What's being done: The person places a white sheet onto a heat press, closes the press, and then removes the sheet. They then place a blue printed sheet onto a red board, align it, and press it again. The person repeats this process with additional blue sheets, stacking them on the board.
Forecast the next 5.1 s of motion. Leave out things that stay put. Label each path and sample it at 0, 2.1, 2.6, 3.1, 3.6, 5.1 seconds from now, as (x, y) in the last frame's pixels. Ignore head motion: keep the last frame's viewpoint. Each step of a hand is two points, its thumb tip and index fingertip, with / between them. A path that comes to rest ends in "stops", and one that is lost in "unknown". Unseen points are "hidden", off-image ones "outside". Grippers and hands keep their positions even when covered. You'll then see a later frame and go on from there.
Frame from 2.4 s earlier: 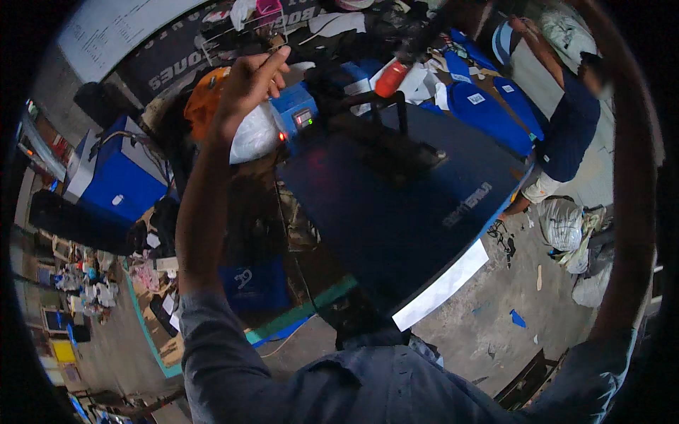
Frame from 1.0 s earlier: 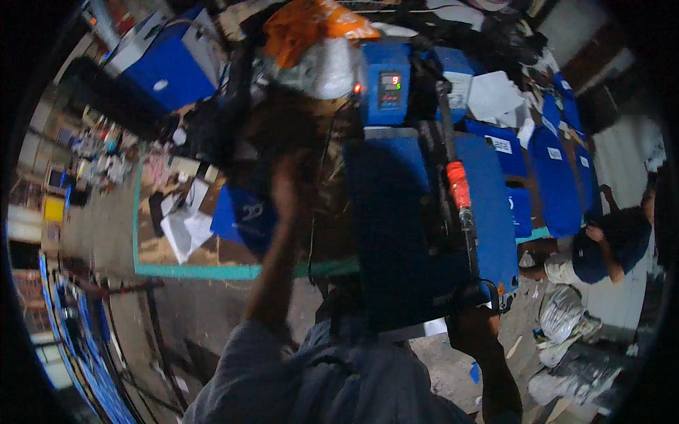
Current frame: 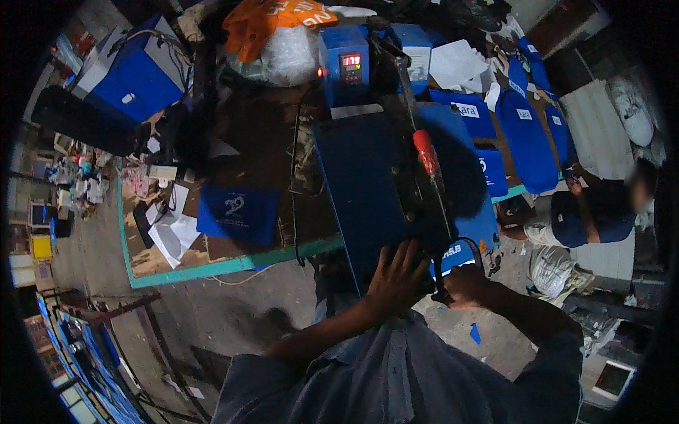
blue heat press lid with lever: (401, 196) (475, 183) (443, 154) stops
large white sheet: (406, 296) (406, 296) (406, 296) (425, 229) (421, 207) (501, 159)
left hand: (428, 290)/(429, 252) (365, 21)/(373, 17) (209, 201)/(219, 197) (378, 300)/(386, 295) (380, 261)/(374, 252) (380, 215)/(365, 199)
right hand: (434, 299)/(447, 289) (644, 212)/(655, 193) (463, 290)/(481, 279) (405, 290)/(404, 271) (445, 217)/(441, 207) (536, 145)/(533, 142)

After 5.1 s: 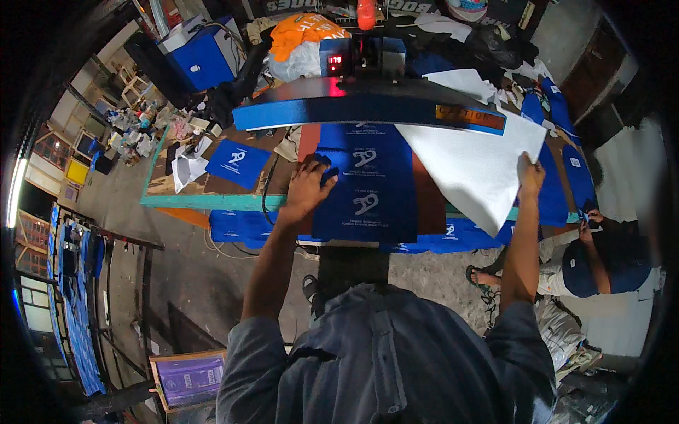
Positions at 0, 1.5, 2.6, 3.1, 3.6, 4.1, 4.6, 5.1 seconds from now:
large white sheet: (477, 159) (453, 72) hidden hidden hidden hidden hidden hidden
blue printed fabric sheet: (366, 209) (360, 220) (347, 236) (331, 242) (262, 243) (251, 165) (252, 168) (236, 163)
blue printed fabric sheet: (366, 161) (366, 161) (366, 161) (380, 191) (340, 188) stops
left hand: (335, 179)/(327, 165) (329, 236)/(336, 245) (291, 227)/(300, 231) (275, 242)/(283, 243) (231, 235)/(243, 229) (209, 161)/(214, 165) (223, 161)/(225, 153) (221, 156)/(219, 149)
right hand: (524, 152)/(523, 152) (484, 164)/(477, 165) (307, 195)/(311, 178) (309, 189)/(314, 169) (298, 268)/(300, 257) (263, 172)/(275, 171) (267, 177)/(278, 178) (318, 216)/(334, 212)

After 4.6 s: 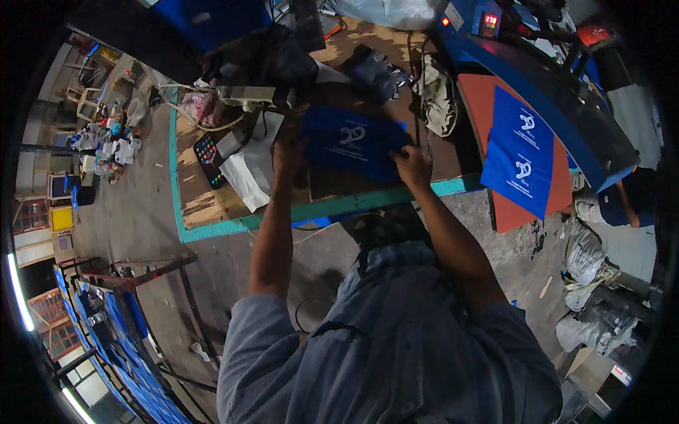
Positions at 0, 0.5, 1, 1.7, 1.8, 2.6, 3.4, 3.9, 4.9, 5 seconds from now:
blue printed fabric sheet: (520, 175) (520, 175) (517, 171) (471, 204) (459, 199) (350, 146) stops
blue printed fabric sheet: (524, 125) (524, 125) (524, 125) (524, 125) (524, 125) (524, 125) (524, 125) (524, 125) (511, 132) (511, 132)
left hand: (307, 141)/(301, 128) (323, 138)/(312, 128) (485, 175)/(473, 176) (424, 193)/(413, 179) (400, 190)/(391, 176) (297, 145)/(306, 138) (308, 140)/(300, 132) (296, 142)/(278, 145) (485, 123)/(478, 109) (483, 129)/(467, 111)
right hand: (389, 154)/(401, 152) (511, 209)/(519, 202) (550, 169)/(552, 161) (516, 134)/(512, 121) (520, 146)/(516, 132) (380, 184)/(376, 186) (393, 159)/(397, 155) (414, 181)/(421, 177) (533, 129)/(536, 118) (534, 128)/(536, 119)

